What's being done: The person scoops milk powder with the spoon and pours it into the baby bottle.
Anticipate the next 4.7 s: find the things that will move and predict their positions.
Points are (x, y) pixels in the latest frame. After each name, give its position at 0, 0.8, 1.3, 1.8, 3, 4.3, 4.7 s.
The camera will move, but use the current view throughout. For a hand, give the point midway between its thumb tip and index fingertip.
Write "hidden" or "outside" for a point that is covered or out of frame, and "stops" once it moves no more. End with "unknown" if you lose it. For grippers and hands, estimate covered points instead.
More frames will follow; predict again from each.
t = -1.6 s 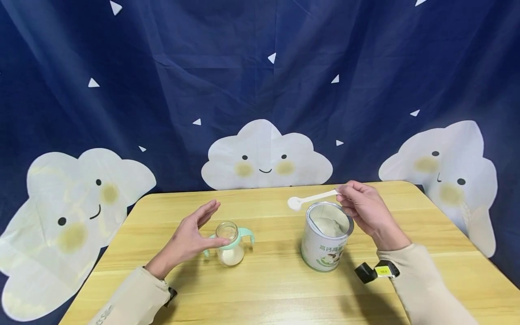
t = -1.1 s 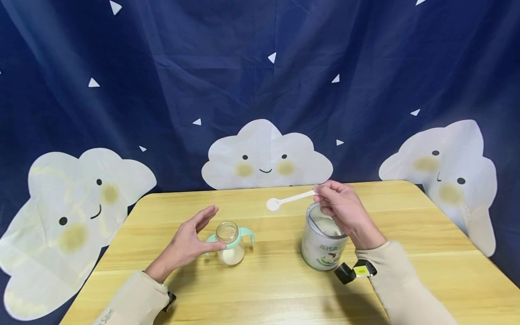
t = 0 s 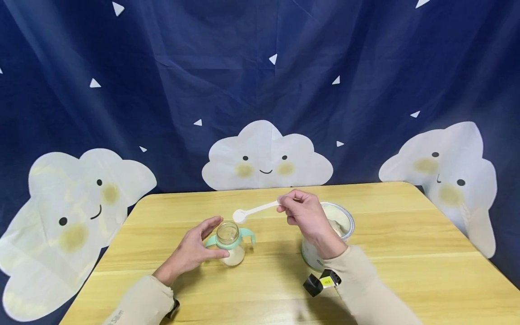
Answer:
white plastic measuring spoon: (257, 209) (246, 217) (245, 218) (244, 221) (241, 225) (242, 227) (245, 221)
right hand: (278, 204) (267, 212) (264, 214) (261, 216) (257, 223) (261, 222) (263, 217)

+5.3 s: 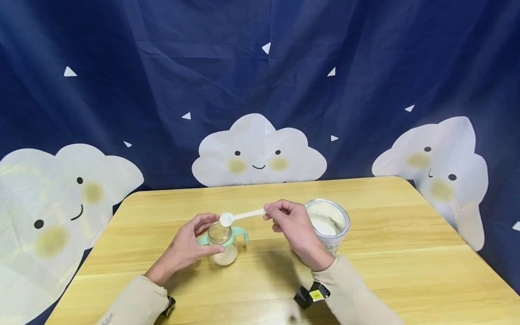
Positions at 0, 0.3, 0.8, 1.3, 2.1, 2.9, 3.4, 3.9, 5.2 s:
white plastic measuring spoon: (243, 215) (251, 211) (269, 204) (285, 202) (313, 200) (334, 206) (335, 210) (336, 214) (327, 219)
left hand: (218, 233) (221, 229) (228, 226) (240, 220) (266, 221) (287, 224) (299, 226) (311, 227) (318, 226)
right hand: (263, 211) (272, 208) (293, 202) (310, 199) (339, 198) (359, 206) (359, 209) (359, 211) (335, 219)

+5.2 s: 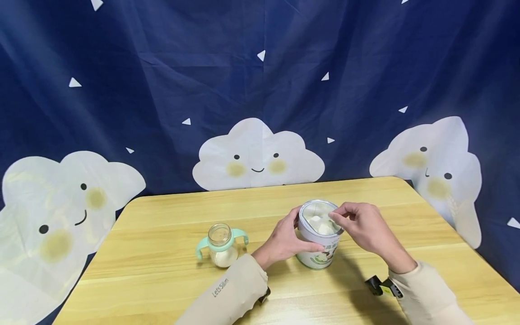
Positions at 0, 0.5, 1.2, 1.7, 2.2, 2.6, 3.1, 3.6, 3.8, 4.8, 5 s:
white plastic measuring spoon: (324, 218) (322, 226) (324, 221) (326, 217) (331, 212) (332, 212) (332, 211) (328, 206) (326, 204) (308, 197) (301, 196)
left hand: (315, 226) (315, 226) (315, 226) (315, 226) (315, 226) (315, 226) (315, 225) (306, 220) (301, 219) (266, 211) (258, 211)
right hand: (331, 218) (325, 227) (334, 217) (347, 210) (356, 208) (357, 211) (358, 208) (353, 203) (352, 202) (335, 193) (327, 192)

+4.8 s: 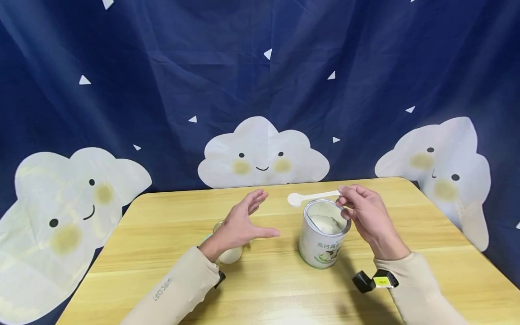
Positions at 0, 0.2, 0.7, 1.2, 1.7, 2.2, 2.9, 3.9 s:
white plastic measuring spoon: (313, 196) (306, 195) (288, 198) (270, 203) (255, 210) (247, 216) (242, 222) (238, 224)
left hand: (270, 210) (263, 209) (243, 212) (222, 218) (216, 225) (221, 230) (224, 234) (225, 235)
right hand: (339, 192) (331, 192) (314, 194) (295, 198) (278, 204) (269, 210) (260, 218) (255, 220)

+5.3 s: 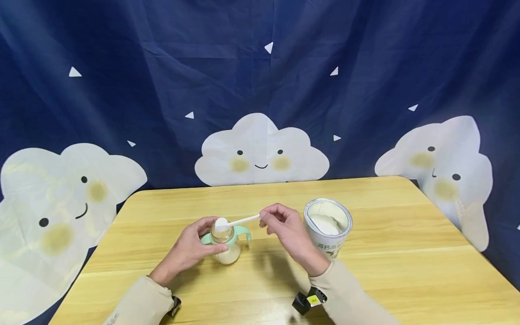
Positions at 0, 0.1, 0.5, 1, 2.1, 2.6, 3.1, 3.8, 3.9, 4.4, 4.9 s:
white plastic measuring spoon: (238, 221) (240, 219) (249, 218) (274, 208) (316, 200) (329, 199) (342, 202) (347, 209) (346, 209) (341, 213) (334, 216)
left hand: (222, 234) (222, 231) (226, 225) (232, 223) (254, 222) (271, 222) (287, 226) (304, 229) (307, 228) (314, 223) (321, 222)
right hand: (259, 216) (261, 215) (273, 213) (301, 204) (344, 197) (358, 198) (368, 202) (373, 209) (372, 209) (364, 213) (349, 212)

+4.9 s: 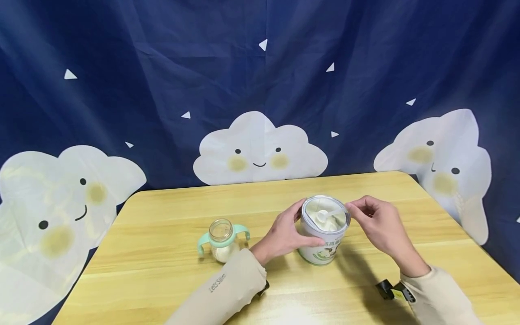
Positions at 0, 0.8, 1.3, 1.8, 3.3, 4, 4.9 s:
white plastic measuring spoon: (331, 213) (323, 217) (321, 221) (330, 214) (335, 207) (322, 202) (299, 199)
left hand: (319, 220) (319, 220) (319, 220) (319, 221) (313, 217) (291, 216) (266, 213)
right hand: (347, 208) (324, 215) (323, 220) (344, 209) (360, 204) (347, 199) (326, 194)

